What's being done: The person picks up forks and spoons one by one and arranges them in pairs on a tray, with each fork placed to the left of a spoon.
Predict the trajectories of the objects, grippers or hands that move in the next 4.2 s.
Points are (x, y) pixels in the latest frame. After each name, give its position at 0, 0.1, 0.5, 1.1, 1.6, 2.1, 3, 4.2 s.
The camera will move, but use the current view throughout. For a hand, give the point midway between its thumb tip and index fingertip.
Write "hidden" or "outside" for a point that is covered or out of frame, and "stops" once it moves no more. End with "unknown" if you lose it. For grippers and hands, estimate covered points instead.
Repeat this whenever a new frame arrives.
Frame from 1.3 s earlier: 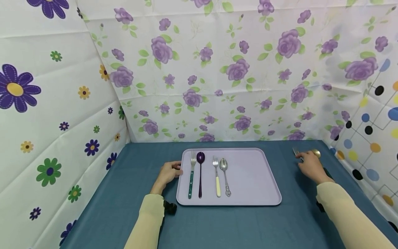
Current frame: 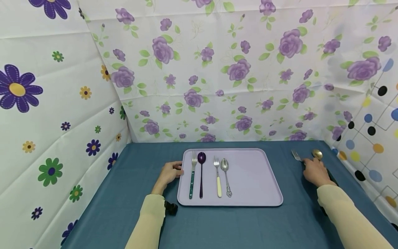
fork with light blue handle: (300, 160) (300, 160) (301, 162) (301, 163) (302, 165) (300, 165) (291, 164) (279, 164)
right hand: (300, 164) (300, 164) (300, 164) (300, 165) (299, 164) (297, 163) (287, 161) (274, 161)

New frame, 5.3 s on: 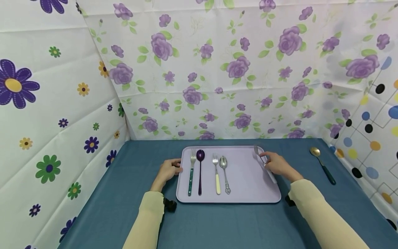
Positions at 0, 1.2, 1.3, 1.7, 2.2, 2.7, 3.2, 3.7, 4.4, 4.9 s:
fork with light blue handle: (265, 165) (253, 169) (252, 169) (250, 170) (246, 171) (243, 170) stops
right hand: (258, 160) (247, 165) (246, 166) (244, 166) (241, 167) (239, 168) (237, 168) (237, 173) (238, 173) (237, 168)

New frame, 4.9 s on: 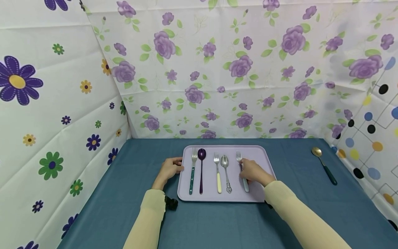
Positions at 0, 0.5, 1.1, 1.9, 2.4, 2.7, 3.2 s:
right hand: (238, 167) (241, 163) (249, 159) (270, 152) (282, 152) (290, 152) (305, 151)

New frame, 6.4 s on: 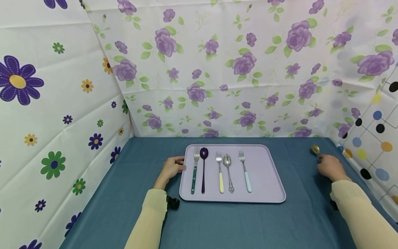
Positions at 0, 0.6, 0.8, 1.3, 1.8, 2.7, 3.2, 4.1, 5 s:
gold spoon with dark green handle: hidden (308, 157) (304, 156) (295, 154) (286, 155) (270, 164) (261, 168) (255, 171) (255, 172)

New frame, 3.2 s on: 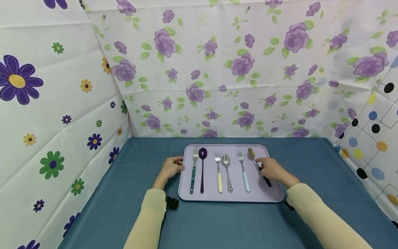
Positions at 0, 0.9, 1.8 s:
right hand: (255, 165) (250, 170) (247, 169)

